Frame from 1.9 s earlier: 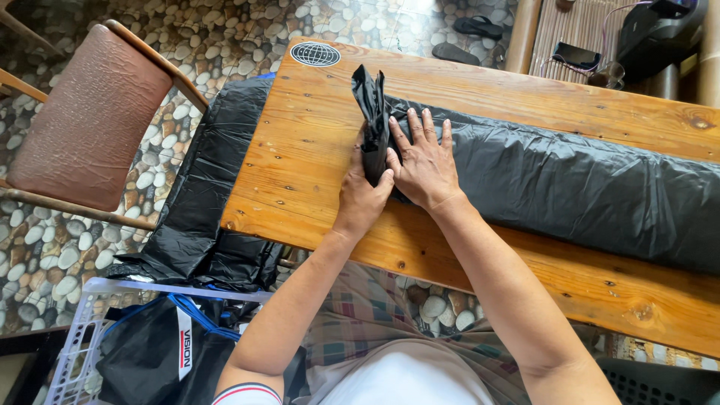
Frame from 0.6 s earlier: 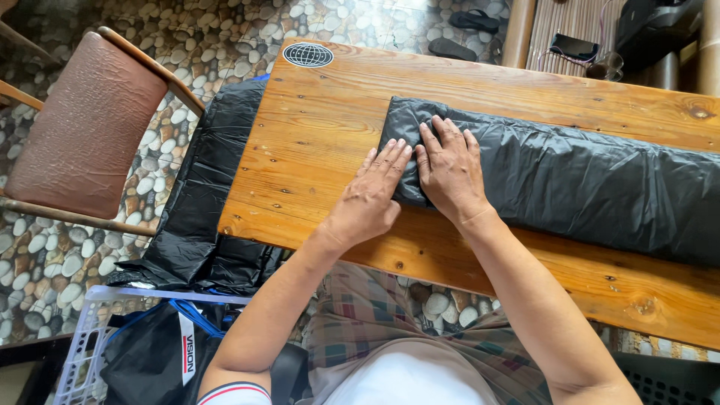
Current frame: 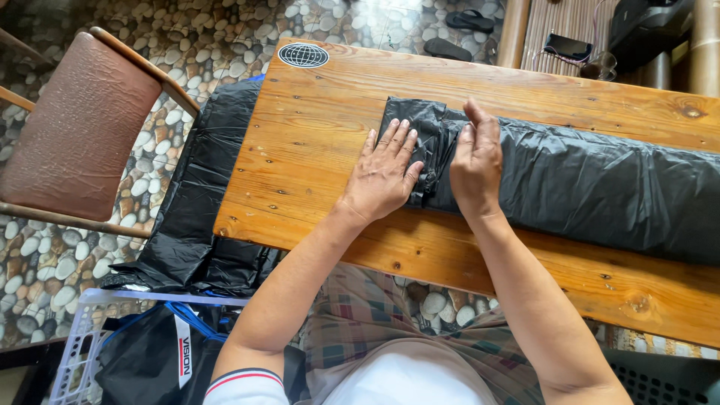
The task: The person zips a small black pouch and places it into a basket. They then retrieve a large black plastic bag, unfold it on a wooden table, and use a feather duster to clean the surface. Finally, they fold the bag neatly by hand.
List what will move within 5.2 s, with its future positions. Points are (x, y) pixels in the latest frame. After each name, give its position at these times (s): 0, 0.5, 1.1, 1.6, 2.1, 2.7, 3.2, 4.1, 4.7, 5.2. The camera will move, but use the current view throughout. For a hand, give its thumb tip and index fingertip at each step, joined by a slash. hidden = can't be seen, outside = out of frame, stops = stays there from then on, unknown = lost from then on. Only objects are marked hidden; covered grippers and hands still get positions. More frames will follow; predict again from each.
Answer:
large black plastic bag: (546, 178) (545, 177) (549, 178) (551, 180) (553, 178) (557, 181) (562, 181) (548, 181) (541, 179) (539, 179)
left hand: (423, 165)/(415, 134) (405, 171)/(408, 131) (390, 133)/(375, 142) (393, 132)/(378, 134) (426, 141)/(420, 114) (434, 156)/(431, 129) (440, 136)/(437, 112) (444, 119)/(431, 95) (437, 116)/(433, 93) (396, 163)/(368, 168)
right hand: (466, 130)/(465, 100) (399, 160)/(409, 129) (399, 162)/(409, 132) (405, 168)/(416, 136) (414, 185)/(418, 155) (427, 195)/(432, 161) (425, 196)/(430, 166) (422, 200)/(420, 168) stops

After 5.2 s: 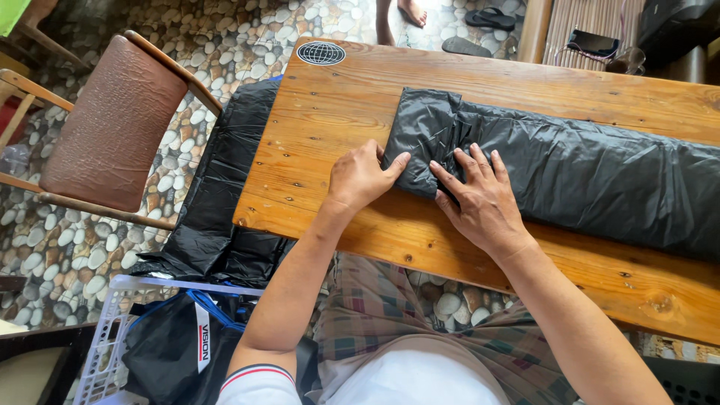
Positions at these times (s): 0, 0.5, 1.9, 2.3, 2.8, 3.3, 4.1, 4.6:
large black plastic bag: (554, 172) (556, 167) (574, 168) (592, 169) stops
left hand: (408, 156)/(381, 162) (393, 153)/(376, 147) (435, 178)/(412, 129) (437, 185)/(431, 131) (438, 186)/(448, 136) (425, 182)/(439, 138) (431, 193)/(453, 146) (429, 189)/(458, 153)
right hand: (436, 194)/(431, 164) (421, 190)/(415, 157) (439, 171)/(439, 149) (453, 164)/(449, 154) (456, 125)/(465, 119) (474, 129)/(487, 115) (494, 140)/(523, 108) (486, 161)/(514, 125)

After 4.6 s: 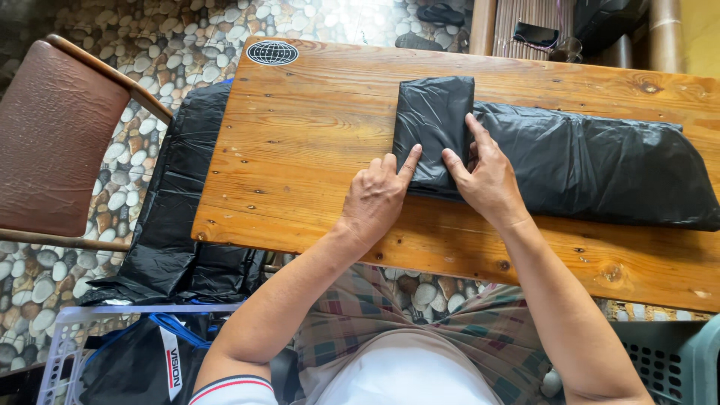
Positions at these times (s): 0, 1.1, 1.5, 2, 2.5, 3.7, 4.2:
left hand: (395, 186)/(419, 148) (452, 142)/(452, 115) (450, 140)/(449, 115) (417, 102)/(399, 108) (412, 98)/(398, 102) (483, 163)/(487, 128) (480, 161)/(484, 129)
right hand: (446, 154)/(470, 117) (450, 168)/(457, 138) (444, 173)/(455, 145) (447, 175)/(457, 145) (444, 173)/(454, 145) (609, 150)/(614, 127) (645, 242)/(631, 235)

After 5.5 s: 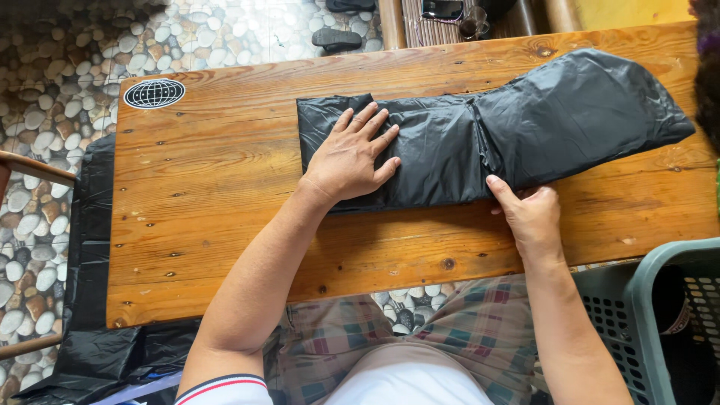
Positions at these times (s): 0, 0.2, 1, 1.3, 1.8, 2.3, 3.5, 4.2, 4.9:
large black plastic bag: (489, 141) (462, 131) (394, 147) (392, 147) (391, 148) (393, 146) (386, 146) stops
left hand: (400, 161)/(398, 129) (398, 162)/(398, 129) (382, 174)/(357, 154) (370, 219)/(359, 158) (354, 197)/(346, 148) (373, 204)/(364, 153) stops
right hand: (485, 174)/(494, 192) (483, 179)/(501, 162) (439, 199)/(430, 155) (418, 207)/(398, 149) (405, 202)/(379, 155) (401, 199)/(379, 172) (376, 169)/(369, 134) (439, 152)/(472, 109) (367, 147)/(369, 118)

